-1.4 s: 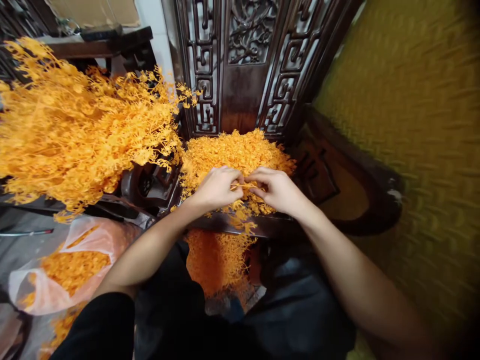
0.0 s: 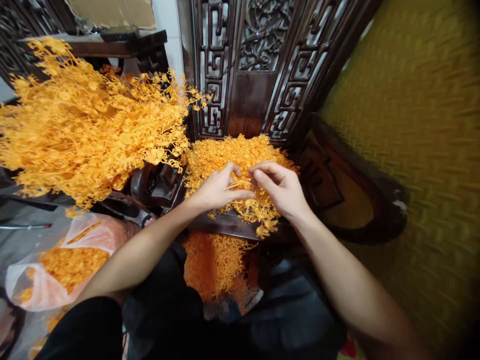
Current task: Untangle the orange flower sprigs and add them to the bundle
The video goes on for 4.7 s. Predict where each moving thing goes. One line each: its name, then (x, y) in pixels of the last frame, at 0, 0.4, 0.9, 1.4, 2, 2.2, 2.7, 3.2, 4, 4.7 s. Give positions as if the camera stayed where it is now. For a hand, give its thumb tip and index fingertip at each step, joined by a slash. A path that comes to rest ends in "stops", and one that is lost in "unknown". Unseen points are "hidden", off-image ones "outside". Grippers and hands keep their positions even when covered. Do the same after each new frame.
orange flower sprig: (253, 205) (247, 211) (260, 200) (250, 199) (240, 210) (234, 206) (235, 199) (239, 202) (235, 204) (228, 209)
left hand: (252, 196)/(241, 178) (248, 202)/(251, 182) (242, 179)/(246, 180) (252, 205)/(249, 179) (238, 202)/(238, 202) (238, 203)/(239, 201) (238, 195)/(237, 196) (242, 190)/(240, 176) (237, 198)/(231, 193) (249, 189)/(238, 202)
right hand: (251, 173)/(247, 172) (241, 204)/(243, 202) (254, 183)/(261, 180) (238, 187)/(247, 184) (243, 178)/(259, 180) (249, 171)/(265, 173) (244, 173)/(240, 170) (245, 172)/(246, 181) (240, 174)/(241, 183) (235, 176)/(236, 175)

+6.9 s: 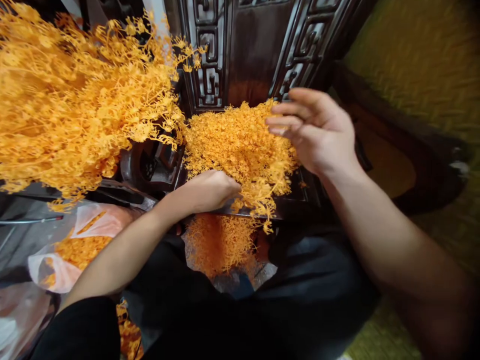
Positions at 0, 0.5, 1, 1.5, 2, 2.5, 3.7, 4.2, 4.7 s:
orange flower sprig: (257, 198) (249, 198) (254, 201) (268, 204) (261, 210) hidden (254, 179) (244, 172) (254, 173)
left hand: (234, 194)/(232, 203) (240, 194)/(225, 206) (226, 183)/(229, 161) (243, 202)/(245, 185) (235, 200)/(231, 205) (232, 192)/(225, 202) (237, 168)/(237, 182) (224, 148)/(227, 158) (240, 151)/(242, 164)
right hand: (290, 122)/(284, 93) (238, 196)/(231, 189) (236, 188)/(233, 194) (242, 200)/(241, 206) (242, 204)/(244, 204) (240, 185)/(218, 161) (280, 111)/(278, 121) (261, 120)/(259, 108) (242, 119)/(245, 123)

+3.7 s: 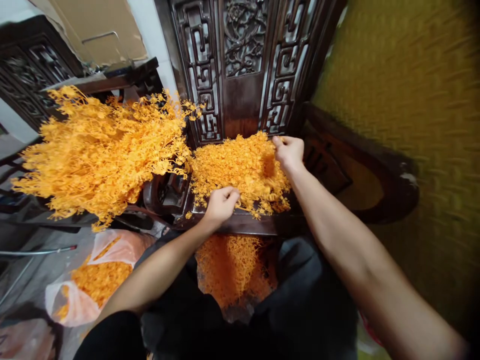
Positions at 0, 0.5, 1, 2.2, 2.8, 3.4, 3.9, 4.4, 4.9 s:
orange flower sprig: (251, 198) (242, 193) (251, 193) (245, 192) (247, 196) (247, 197) (247, 194) (252, 196) (248, 195)
left hand: (236, 189)/(237, 201) (224, 175)/(228, 182) (238, 176)/(240, 186) (231, 172)/(228, 182) (233, 184)/(230, 195) (225, 182)/(223, 195) (232, 177)/(227, 189) (239, 177)/(232, 190) (234, 179)/(228, 191)
right hand: (267, 143)/(267, 151) (253, 150)/(251, 142) (237, 152)/(239, 154) (251, 140)/(246, 140) (279, 126)/(268, 143) (261, 142)/(262, 141) (230, 173)/(230, 159) (243, 166)/(245, 161) (255, 146)/(254, 152)

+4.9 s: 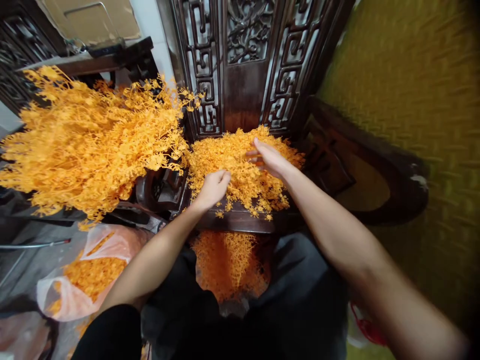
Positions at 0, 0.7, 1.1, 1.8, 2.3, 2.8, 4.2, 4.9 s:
orange flower sprig: (246, 192) (248, 195) (250, 193) (257, 221) (249, 196) (252, 198) (234, 190) (239, 196)
left hand: (233, 175)/(226, 188) (234, 180)/(225, 192) (234, 182)/(222, 192) (240, 202)/(227, 208) (230, 185)/(220, 198) (231, 185)/(219, 196) (218, 182)/(217, 188) (232, 189)/(230, 191)
right hand: (255, 140)/(253, 147) (260, 134)/(256, 141) (236, 162)/(228, 148) unknown

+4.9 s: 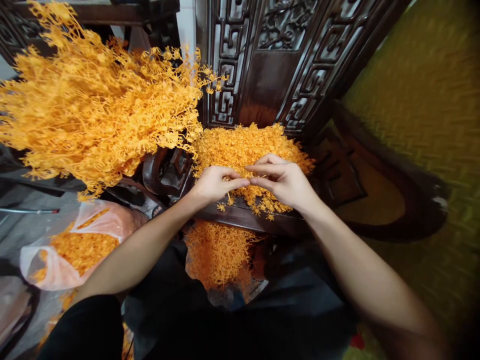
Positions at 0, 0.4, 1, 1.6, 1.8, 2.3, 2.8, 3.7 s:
orange flower sprig: (253, 190) (253, 187) (251, 179) (257, 182) (264, 186) (259, 185) (261, 184) (257, 202)
left hand: (247, 182)/(242, 184) (238, 177)/(234, 184) (241, 155)/(240, 161) (248, 166)/(246, 167) (254, 174)/(243, 173) (244, 171)/(235, 172) (245, 166)/(226, 167) (237, 174)/(217, 174)
right hand: (247, 181)/(246, 170) (272, 169)/(279, 166) (265, 185)/(264, 182) (274, 175)/(266, 162) (266, 162)/(267, 153) (292, 137)/(295, 143) unknown

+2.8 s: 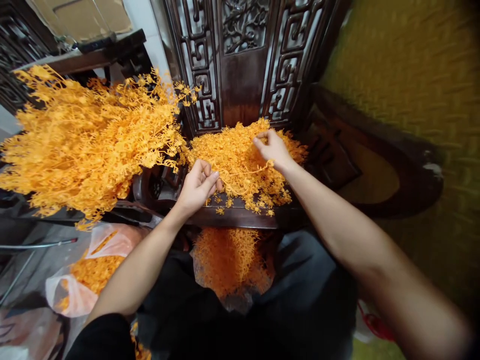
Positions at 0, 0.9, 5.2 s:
orange flower sprig: (241, 185) (239, 204) (175, 216)
left hand: (222, 172)/(208, 175) (214, 181)/(198, 184) (165, 202)/(151, 206)

